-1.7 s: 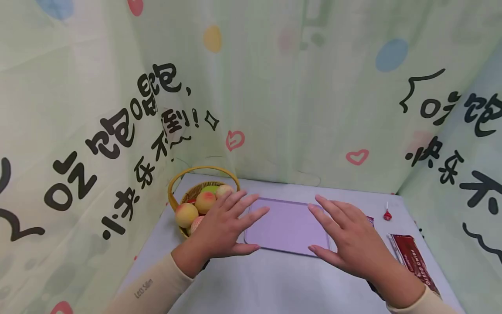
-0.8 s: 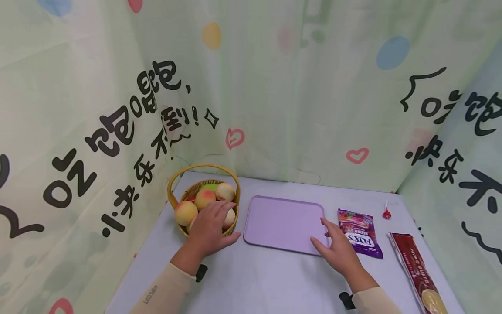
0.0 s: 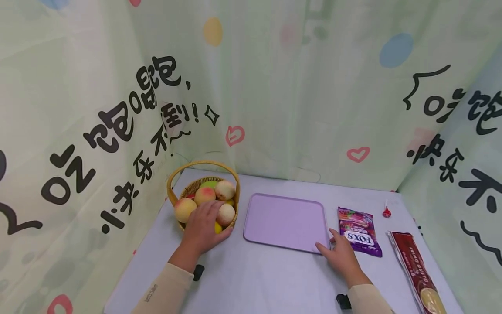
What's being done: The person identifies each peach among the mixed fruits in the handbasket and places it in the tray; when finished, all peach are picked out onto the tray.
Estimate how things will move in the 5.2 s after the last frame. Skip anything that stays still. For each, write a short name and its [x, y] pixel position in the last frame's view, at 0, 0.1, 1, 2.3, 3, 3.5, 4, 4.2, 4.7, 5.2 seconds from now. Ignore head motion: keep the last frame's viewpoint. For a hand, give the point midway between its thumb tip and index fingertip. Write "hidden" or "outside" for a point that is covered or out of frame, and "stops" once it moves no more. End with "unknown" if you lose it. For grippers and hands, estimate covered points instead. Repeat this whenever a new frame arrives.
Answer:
pale peach with pink blush: hidden hidden [206, 224] [207, 224] [208, 224] [209, 224] [210, 220] [213, 217] [224, 213] [228, 214]
left hand: [234, 214] [234, 214] [225, 215] [219, 220] [220, 221] [222, 219] [224, 216] [226, 214] [236, 212] [242, 212]

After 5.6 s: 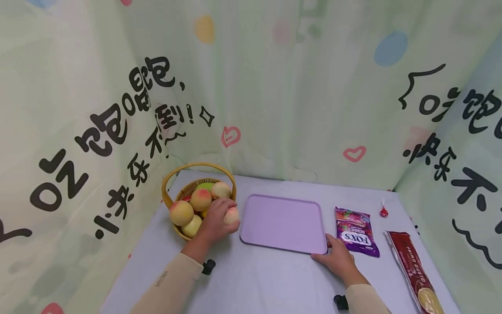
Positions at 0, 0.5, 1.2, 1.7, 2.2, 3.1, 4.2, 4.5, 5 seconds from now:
pale peach with pink blush: [230, 215] [237, 215] [243, 214] [249, 212] [250, 212] [254, 208] [258, 208] stops
left hand: [244, 213] [252, 213] [258, 211] [263, 210] [264, 209] [268, 205] stops

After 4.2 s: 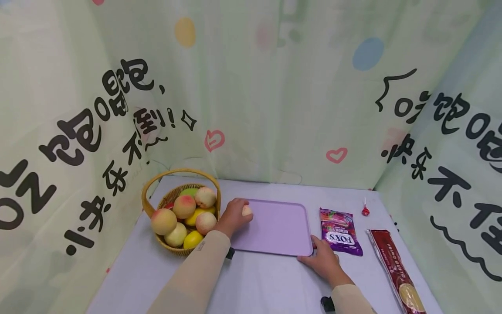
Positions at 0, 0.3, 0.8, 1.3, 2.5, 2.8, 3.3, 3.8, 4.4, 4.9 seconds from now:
left hand: [257, 207] [257, 208] [256, 207] [257, 207] [257, 204] [259, 204] [265, 206] [262, 209] [248, 210] [236, 211]

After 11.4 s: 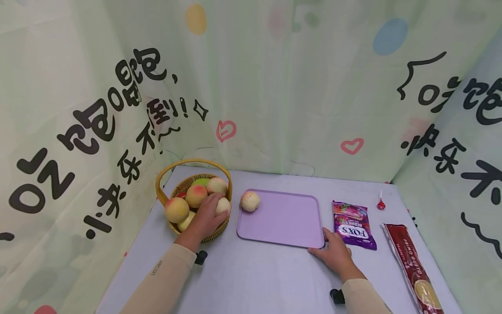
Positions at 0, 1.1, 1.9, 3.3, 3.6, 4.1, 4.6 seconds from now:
pale cream peach: [222, 207] [233, 205] [248, 206] [260, 205] [260, 203] [264, 199] [269, 198]
left hand: [234, 201] [245, 201] [260, 202] [272, 202] [273, 201] [277, 197] [283, 196]

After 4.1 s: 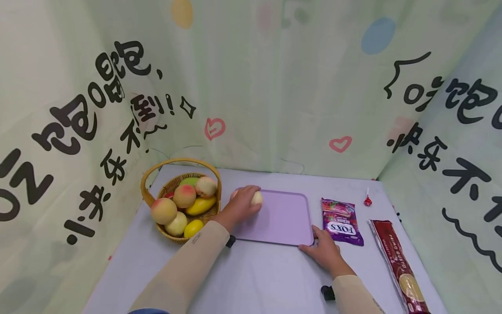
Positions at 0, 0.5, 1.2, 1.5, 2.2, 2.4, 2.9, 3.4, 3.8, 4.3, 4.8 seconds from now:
pale cream peach: [254, 199] [259, 197] [263, 199] [264, 199] [265, 204] [265, 205] [263, 204] stops
left hand: [267, 195] [273, 194] [275, 195] [276, 196] [277, 201] [278, 202] [275, 201] [278, 204] [280, 207] [276, 210] [270, 208]

